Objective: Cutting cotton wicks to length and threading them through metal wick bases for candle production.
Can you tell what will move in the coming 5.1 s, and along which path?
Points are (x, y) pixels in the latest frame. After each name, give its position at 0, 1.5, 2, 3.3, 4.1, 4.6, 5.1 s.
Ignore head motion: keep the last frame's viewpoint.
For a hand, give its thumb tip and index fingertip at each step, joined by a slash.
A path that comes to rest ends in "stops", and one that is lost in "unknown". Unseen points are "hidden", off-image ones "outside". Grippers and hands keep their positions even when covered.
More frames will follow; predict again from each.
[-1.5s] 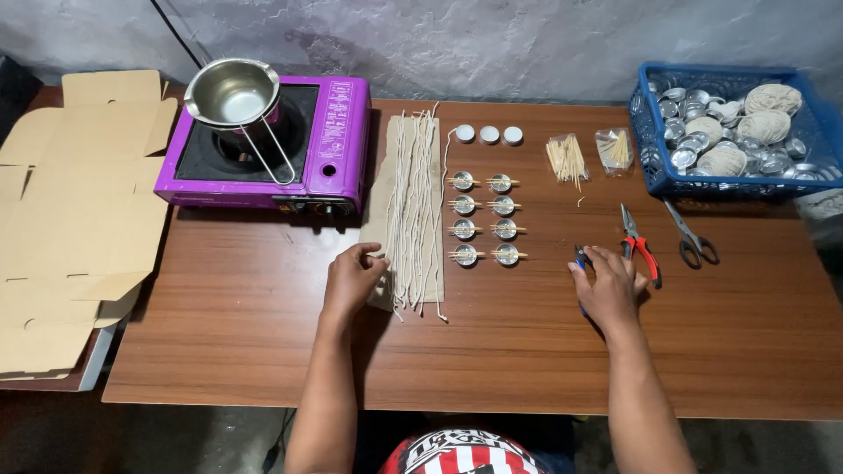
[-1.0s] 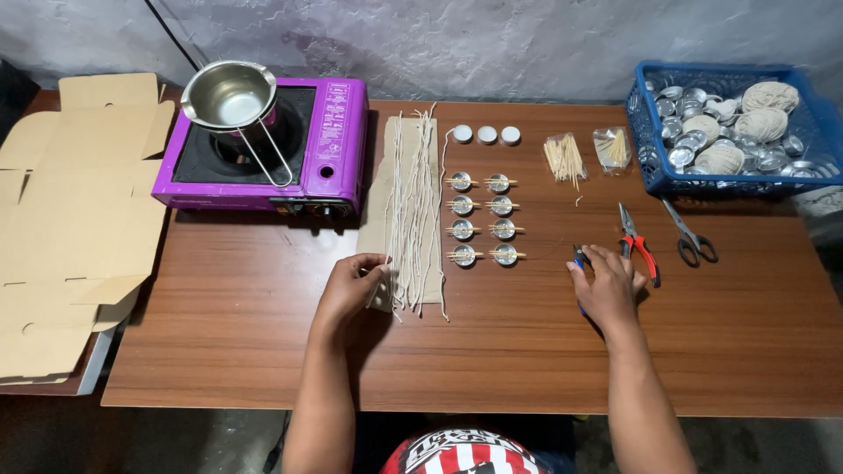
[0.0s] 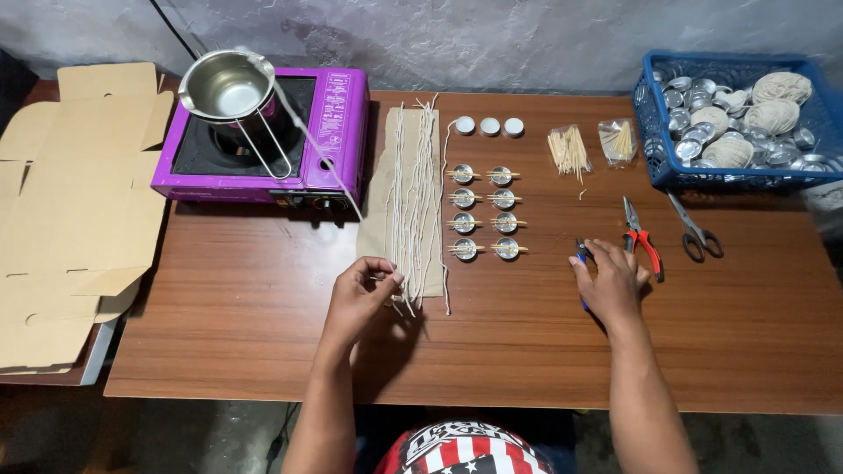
long white cotton wick: (332, 171) (365, 302) (359, 298) (354, 301) (355, 305) (350, 314) (350, 320)
black-handled scissors: (693, 229) (693, 229) (693, 229) (688, 241) (560, 304) (489, 345) (471, 334)
left hand: (401, 278)/(394, 270) (451, 297)/(435, 303) (418, 285)/(410, 276) (445, 302)/(445, 299) (445, 305)/(451, 298) (448, 298)/(449, 291) (453, 305)/(450, 298)
right hand: (572, 261)/(586, 244) (565, 266)/(580, 244) (579, 255)/(591, 241) (691, 265)/(702, 251) (556, 324)/(555, 300) (486, 367)/(488, 360) (466, 351)/(469, 348)

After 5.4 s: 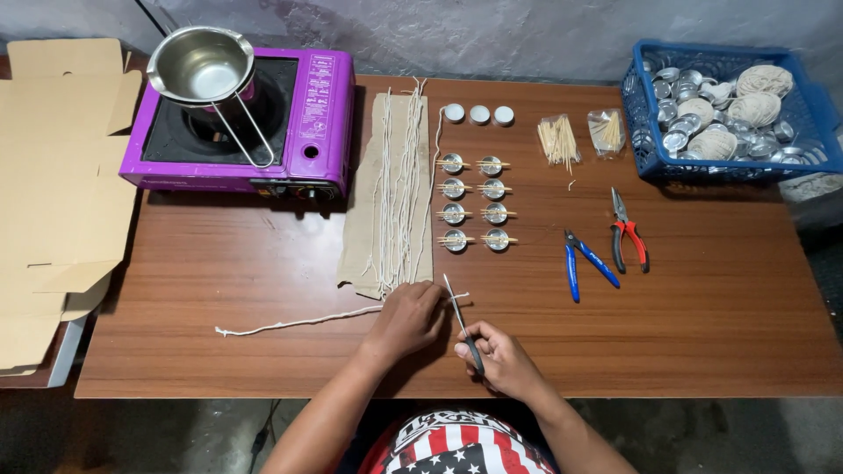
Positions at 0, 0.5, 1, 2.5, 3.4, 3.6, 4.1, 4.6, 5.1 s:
black-handled scissors: (465, 332) (462, 333) (466, 329) (469, 334) (517, 329) (584, 292) (679, 237) (683, 240) (685, 242)
left hand: (444, 305)/(442, 297) (443, 302)/(438, 300) (447, 302)/(443, 300) (449, 304)/(448, 299) (447, 306)/(438, 308) (460, 307)/(452, 305) (458, 300)/(461, 299) (455, 303)/(472, 295) (454, 287)/(458, 272)
right hand: (458, 347)/(460, 343) (455, 349)/(459, 348) (458, 343)/(460, 346) (458, 345)/(464, 349) (522, 350)/(497, 333) (569, 309)/(569, 279) (677, 264)/(684, 237) (681, 262)/(691, 237) (572, 170)/(577, 168)

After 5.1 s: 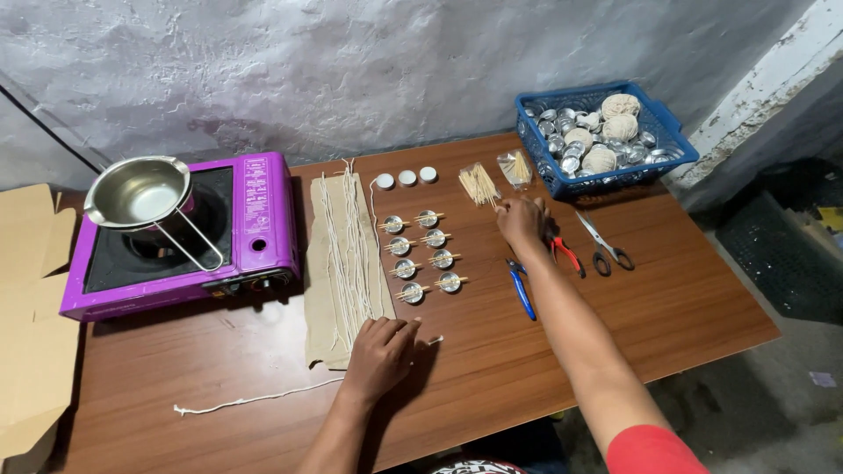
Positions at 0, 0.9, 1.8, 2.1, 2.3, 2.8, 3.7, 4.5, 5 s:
wooden toothpicks: hidden (497, 201) (423, 306) (421, 308) stops
left hand: (419, 336)/(418, 321) (410, 334)/(411, 316) (417, 304)/(412, 298) (418, 309)/(413, 300) (419, 310)/(415, 300) (418, 311)/(404, 294) (417, 311)/(407, 297) (413, 310)/(400, 296) (413, 310)/(400, 293)
right hand: (497, 207)/(501, 205) (499, 206)/(500, 210) (433, 307)/(431, 312) (430, 313)/(429, 315) (429, 311)/(422, 311) (425, 316)/(420, 308) stops

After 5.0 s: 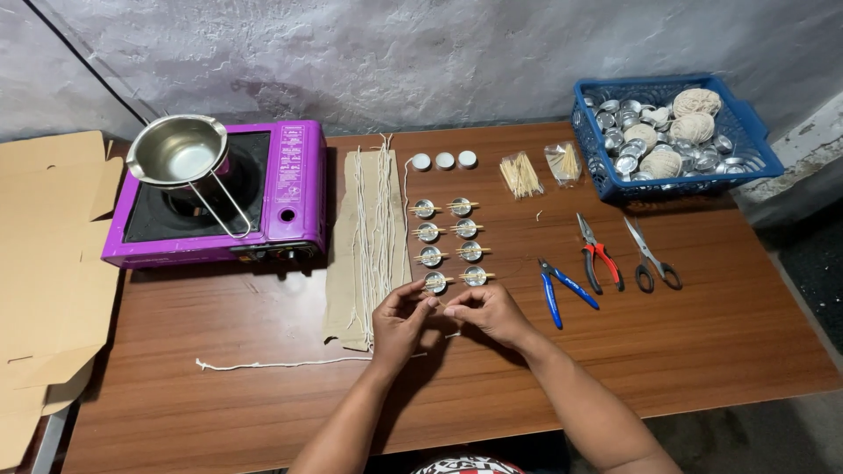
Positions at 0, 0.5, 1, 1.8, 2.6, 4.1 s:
left hand: (434, 300)/(423, 281) (439, 323)/(437, 319) (434, 314)/(434, 312) (433, 310)/(432, 309) (438, 319)/(440, 315) (440, 314)/(443, 308)
right hand: (444, 314)/(443, 303) (449, 323)/(448, 320) (507, 281)/(506, 274) (527, 263)/(522, 261) (460, 315)/(456, 304) (446, 298)/(443, 292)

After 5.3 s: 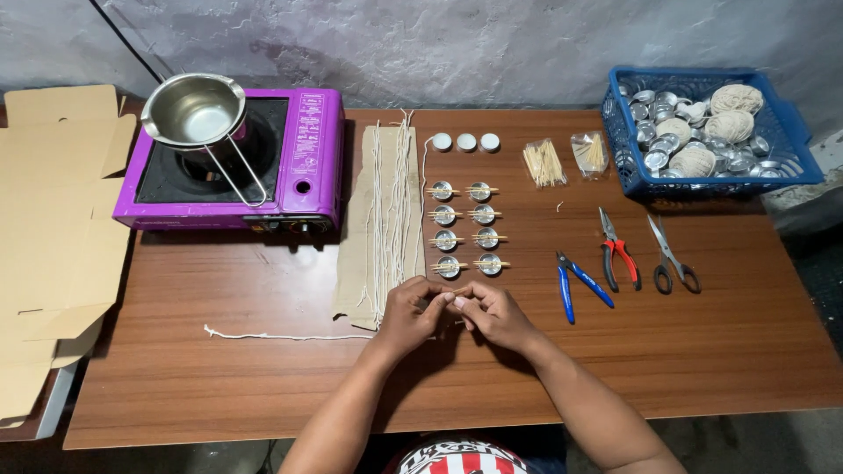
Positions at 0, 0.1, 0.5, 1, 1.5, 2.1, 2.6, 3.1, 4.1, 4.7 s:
wooden toothpicks: (453, 299) (452, 300) (453, 299) (460, 319) (450, 305) (446, 292) (451, 301) (457, 320) (441, 282) (445, 280)
left hand: (451, 294)/(451, 290) (452, 294)/(452, 290) (449, 297)/(448, 297) (449, 322)/(448, 323) (446, 305)/(448, 308) (444, 297)/(448, 296) (448, 310)/(449, 309) (445, 322)/(447, 323) (443, 287)/(443, 282) (445, 284)/(446, 280)
right hand: (457, 301)/(453, 307) (457, 302)/(453, 306) (453, 303)/(449, 302) (459, 310)/(459, 309) (454, 306)/(454, 304) (455, 301)/(452, 302) (456, 301)/(453, 301) (455, 308)/(454, 311) (499, 297)/(507, 267) (556, 293)/(567, 268)

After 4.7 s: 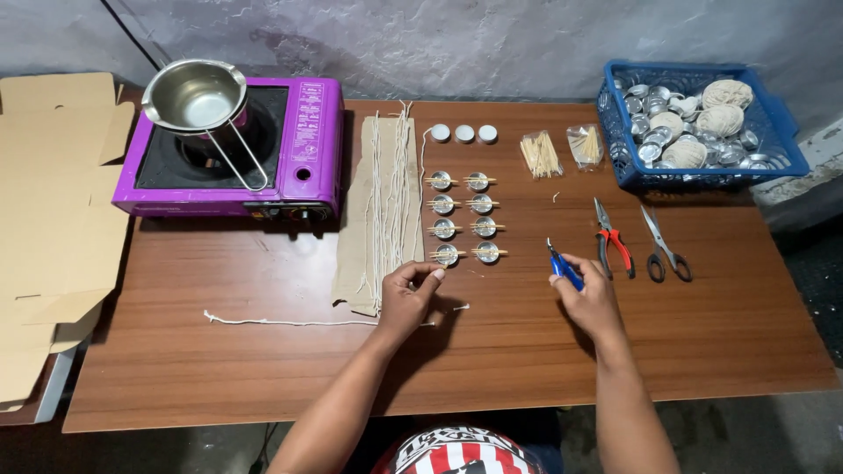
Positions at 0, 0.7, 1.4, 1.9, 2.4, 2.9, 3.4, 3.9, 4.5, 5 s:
blue-handled flush cutters: (564, 269) (466, 310) (470, 312) (467, 313) (474, 309) (551, 270) (552, 266) (562, 275) stops
wooden toothpicks: (443, 269) (439, 269) (444, 272) (445, 273) (439, 267) (441, 268) (455, 275) (458, 294) stops
left hand: (443, 273)/(443, 269) (440, 271)/(439, 267) (442, 274)/(443, 267) (445, 276)/(446, 270) (438, 273)/(438, 268) (442, 273)/(441, 270) (451, 285)/(453, 280) (464, 304)/(466, 299) (455, 291)/(461, 293) (458, 290)/(457, 285)
right hand: (551, 283)/(562, 259) (472, 295)/(446, 299) (467, 293)/(448, 297) (463, 294)/(454, 303) (469, 290)/(462, 297) (544, 277)/(563, 269) (539, 273)/(553, 251) (464, 295)/(462, 293) (473, 284)/(469, 281) (470, 288)/(466, 283)

